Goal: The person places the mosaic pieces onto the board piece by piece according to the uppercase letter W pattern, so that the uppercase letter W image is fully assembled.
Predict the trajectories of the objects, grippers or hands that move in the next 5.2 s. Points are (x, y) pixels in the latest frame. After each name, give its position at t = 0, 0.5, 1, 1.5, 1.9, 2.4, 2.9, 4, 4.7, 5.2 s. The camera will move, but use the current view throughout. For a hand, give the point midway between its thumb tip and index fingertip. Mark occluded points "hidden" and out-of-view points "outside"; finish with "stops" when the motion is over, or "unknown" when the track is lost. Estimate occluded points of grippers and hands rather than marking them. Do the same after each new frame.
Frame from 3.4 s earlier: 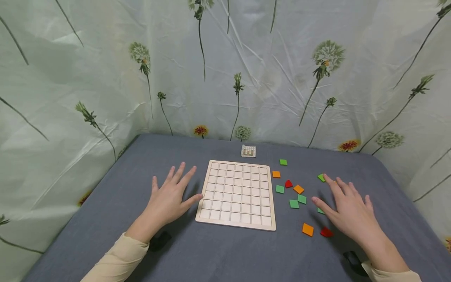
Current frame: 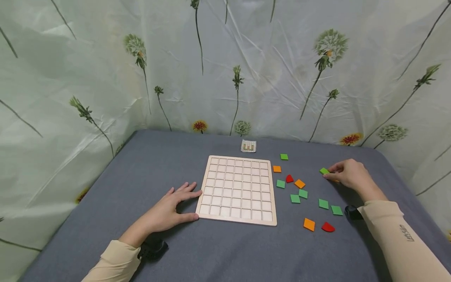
lime green square tile: (324, 171) (311, 165) (284, 167) (267, 174) (259, 179) stops
right hand: (328, 175) (312, 169) (285, 171) (267, 177) (259, 180) (256, 181) (257, 180) (260, 178) (280, 171) (280, 169)

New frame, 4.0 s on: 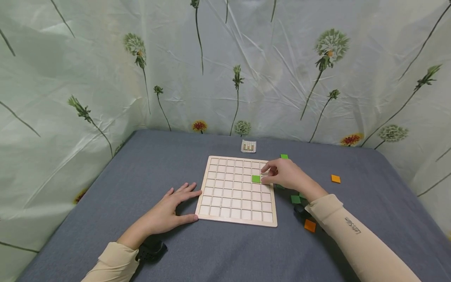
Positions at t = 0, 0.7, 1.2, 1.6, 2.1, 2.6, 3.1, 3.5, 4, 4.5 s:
right hand: (260, 178) (280, 172) (281, 169) (280, 171) (279, 172) (279, 172) (279, 172) (279, 171) (280, 173) (277, 177)

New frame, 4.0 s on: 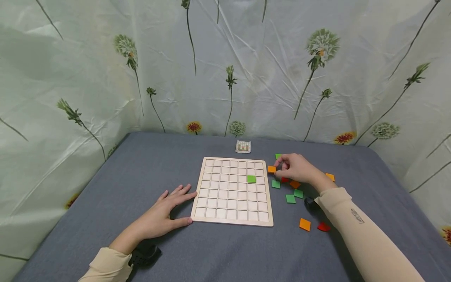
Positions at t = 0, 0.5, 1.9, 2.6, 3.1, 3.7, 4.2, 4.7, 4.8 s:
orange square tile: (271, 169) (269, 173) (252, 187) stops
right hand: (275, 172) (271, 177) (255, 190) (255, 190) (254, 189) (255, 189) (262, 184) (278, 178) (283, 180)

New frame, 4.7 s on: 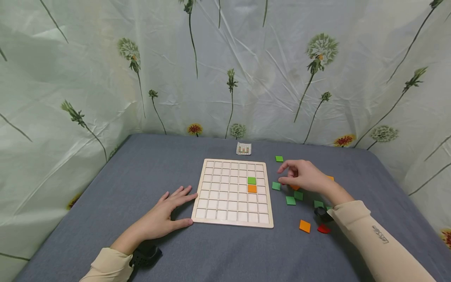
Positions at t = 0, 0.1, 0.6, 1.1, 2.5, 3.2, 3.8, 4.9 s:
green square tile: (299, 195) (299, 195) (299, 195) (299, 195) (298, 194) (298, 191) (290, 188) (263, 194)
right hand: (278, 179) (283, 182) (296, 194) (300, 198) (300, 199) (301, 196) (292, 193) (265, 199)

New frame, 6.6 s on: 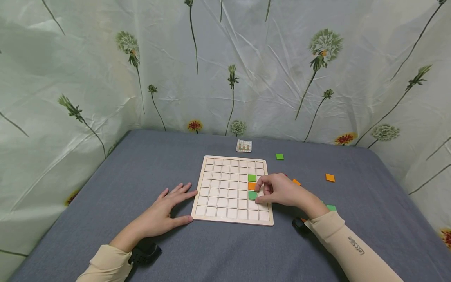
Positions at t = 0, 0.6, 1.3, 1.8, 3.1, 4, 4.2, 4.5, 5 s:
right hand: (255, 199) (255, 199) (258, 196) (275, 181) (319, 224) (321, 226) (321, 224) stops

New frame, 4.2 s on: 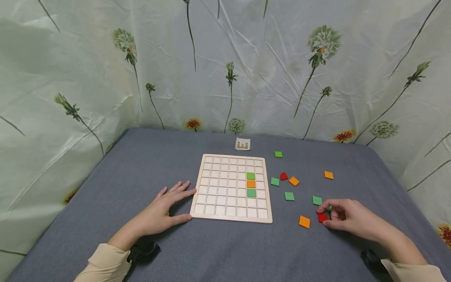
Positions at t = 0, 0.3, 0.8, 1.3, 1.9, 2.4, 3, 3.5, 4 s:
red quarter-circle tile: (323, 218) (322, 216) (322, 216) (323, 216) (322, 215) (321, 215) (314, 211) (294, 201) (278, 195)
right hand: (320, 222) (320, 220) (322, 219) (321, 220) (319, 219) (319, 218) (312, 214) (292, 205) (276, 200)

